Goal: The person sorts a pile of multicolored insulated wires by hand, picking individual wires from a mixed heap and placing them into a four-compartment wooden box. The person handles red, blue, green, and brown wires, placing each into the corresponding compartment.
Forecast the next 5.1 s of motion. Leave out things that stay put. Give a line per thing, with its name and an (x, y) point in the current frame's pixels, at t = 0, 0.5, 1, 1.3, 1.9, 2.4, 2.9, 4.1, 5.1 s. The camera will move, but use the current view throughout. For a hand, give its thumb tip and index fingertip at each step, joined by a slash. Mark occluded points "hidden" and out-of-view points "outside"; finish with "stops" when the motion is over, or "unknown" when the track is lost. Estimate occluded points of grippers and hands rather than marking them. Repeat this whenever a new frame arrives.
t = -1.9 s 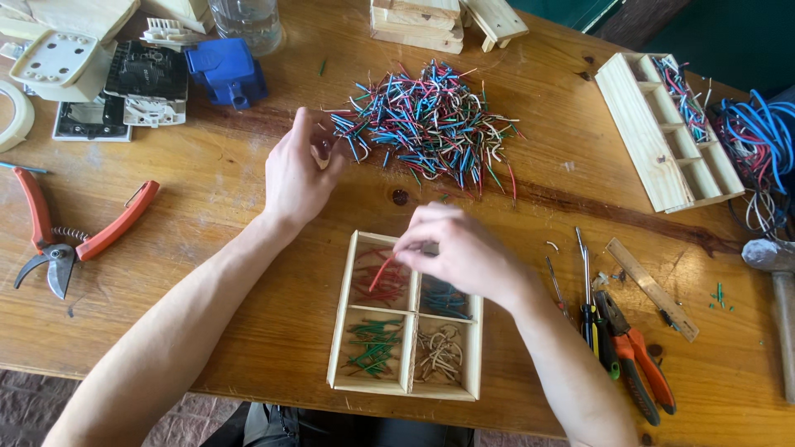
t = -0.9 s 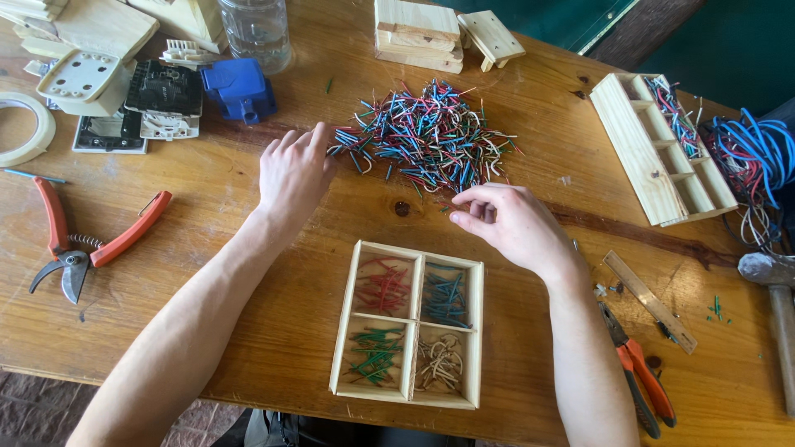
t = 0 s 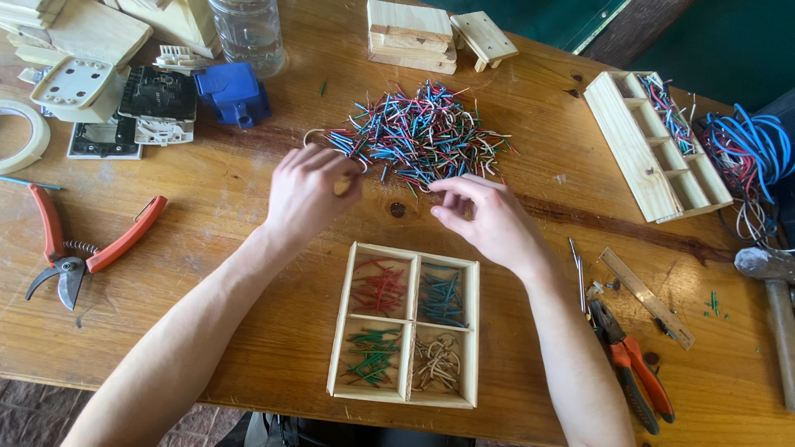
short blue wire: hidden (403, 208) (445, 257) hidden hidden hidden hidden hidden hidden
short blue wire: hidden hidden hidden hidden hidden (398, 210) (428, 252) hidden hidden
left hand: (360, 177)/(351, 176) (393, 209)/(392, 210) (364, 176)/(361, 170) (337, 165)/(341, 150) (365, 166)/(359, 164) (397, 220)/(394, 204) (378, 190)/(376, 177) (387, 211)/(384, 203) (389, 203)/(383, 201)
right hand: (437, 211)/(428, 190) (407, 214)/(405, 202) (460, 264)/(452, 264) (467, 246)/(459, 229) (446, 222)/(438, 207) (407, 221)/(401, 212) (441, 256)/(432, 247) (411, 227)/(404, 207) (494, 276)/(494, 263)

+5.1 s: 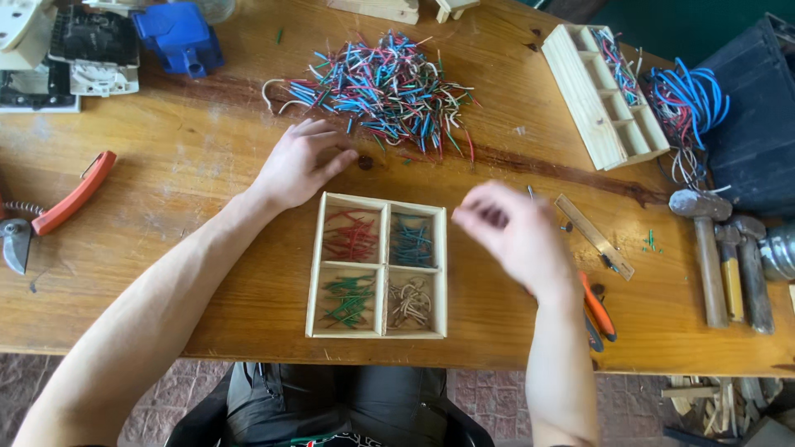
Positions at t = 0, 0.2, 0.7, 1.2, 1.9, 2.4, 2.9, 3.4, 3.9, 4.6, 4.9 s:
curved cream wire: hidden hidden (459, 119) (465, 126) (406, 288) hidden hidden hidden hidden hidden hidden
left hand: (357, 155)/(351, 153) (359, 162)/(351, 161) (350, 157)/(332, 162) (348, 156)/(331, 163) stops
right hand: (460, 218)/(460, 206) (473, 149)/(473, 139) (455, 121)/(455, 117) (476, 135)/(471, 131) (415, 287)/(412, 286) (465, 194)/(458, 188) (431, 114)/(436, 123) (441, 138)/(442, 142) (443, 170)/(441, 172) (427, 149)/(428, 147) (436, 144)/(438, 145)

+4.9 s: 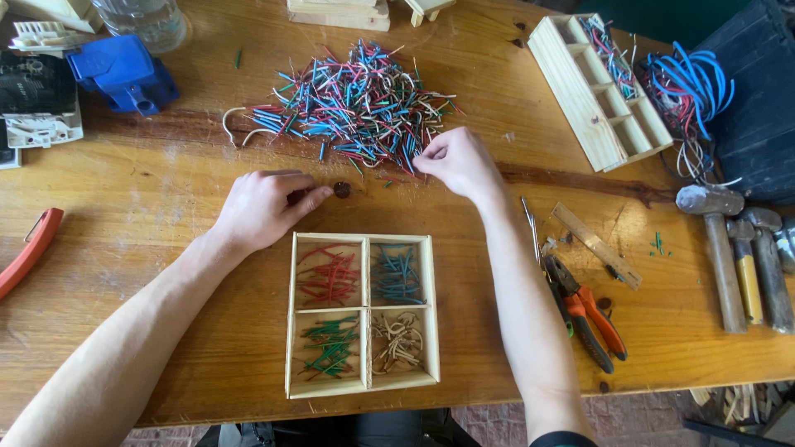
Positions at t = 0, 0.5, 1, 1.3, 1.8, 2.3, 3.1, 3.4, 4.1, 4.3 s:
short blue wire: (411, 161) (429, 165) (394, 256) (390, 260) hidden hidden hidden hidden hidden hidden
light green wire: hidden hidden hidden hidden hidden hidden (378, 152) (350, 275) hidden hidden
right hand: (418, 165)/(421, 165) (439, 179)/(437, 174) (408, 253)/(413, 259) (418, 255)/(422, 266) (403, 165)/(393, 155) (377, 172)/(374, 160) (394, 156)/(392, 153) (373, 261)/(370, 267) (376, 175)/(365, 157) (364, 177)/(354, 159)

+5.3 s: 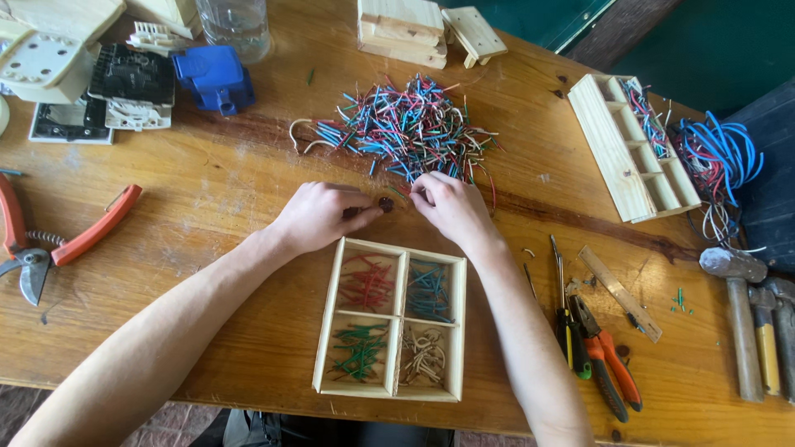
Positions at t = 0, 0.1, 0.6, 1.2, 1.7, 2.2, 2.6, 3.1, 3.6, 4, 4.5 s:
short red wire: hidden hidden hidden (409, 196) (412, 198) (371, 261) hidden hidden hidden hidden hidden
left hand: (376, 215)/(367, 216) (375, 213)/(365, 218) (374, 210)/(364, 213) (366, 202)/(353, 203) stops
right hand: (413, 197)/(416, 195) (412, 197)/(417, 194) (425, 192)/(429, 192) (427, 201)/(421, 196) (416, 205)/(415, 200) (381, 262)/(377, 266) (461, 206)/(453, 204) (442, 202)/(444, 202) (396, 262)/(393, 268) (453, 213)/(442, 210) (435, 209)/(437, 206)

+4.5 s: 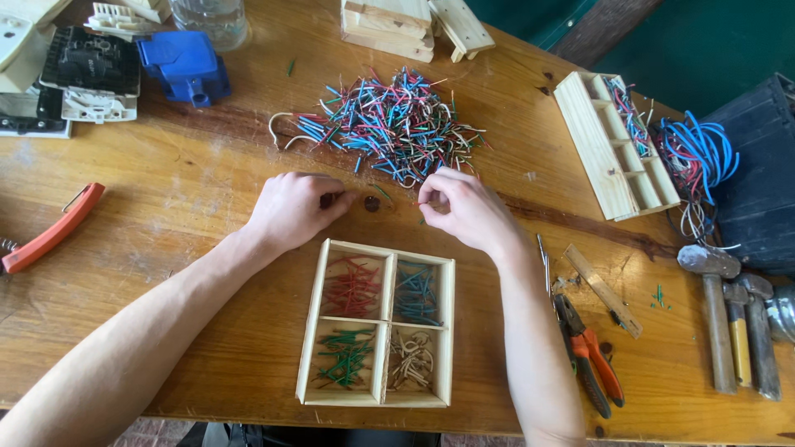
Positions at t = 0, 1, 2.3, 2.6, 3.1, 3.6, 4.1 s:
red wire piece: hidden hidden (446, 192) (461, 195) (373, 272) hidden hidden
right hand: (423, 210)/(425, 206) (450, 205)/(449, 202) (457, 202)/(460, 200) (468, 207)/(466, 206) (381, 264)/(384, 267) (493, 193)/(501, 183) (491, 191)/(489, 193)

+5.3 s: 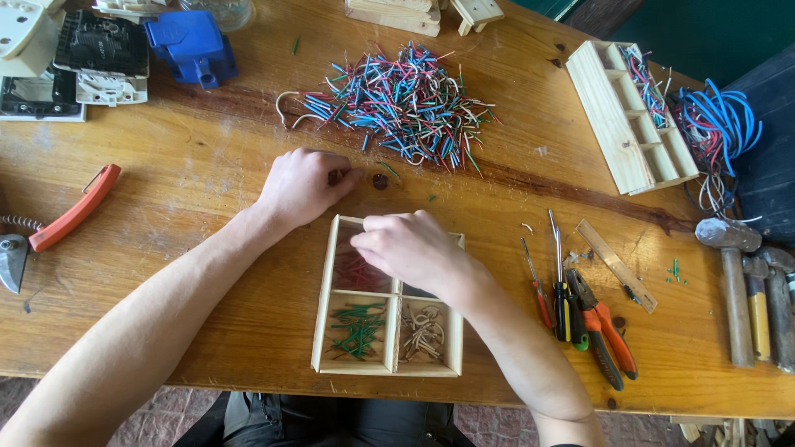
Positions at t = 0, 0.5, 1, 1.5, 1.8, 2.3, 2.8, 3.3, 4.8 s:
short red wire: hidden hidden hidden hidden hidden (374, 171) (379, 225) hidden hidden
left hand: (354, 177)/(342, 181) (352, 175)/(342, 180) (334, 154)/(321, 130) (319, 143)/(321, 124) (316, 136)/(323, 104) (360, 169)/(337, 126) (335, 123)/(315, 124) (315, 132)/(309, 113) (357, 153)/(358, 151)
right hand: (362, 248)/(365, 253) (372, 238)/(371, 239) (446, 176)/(454, 161) (435, 180)/(438, 164) (436, 181)/(438, 166) (388, 180)/(388, 175) (384, 229)/(386, 226) (439, 201)/(437, 189) (440, 365)/(440, 361)

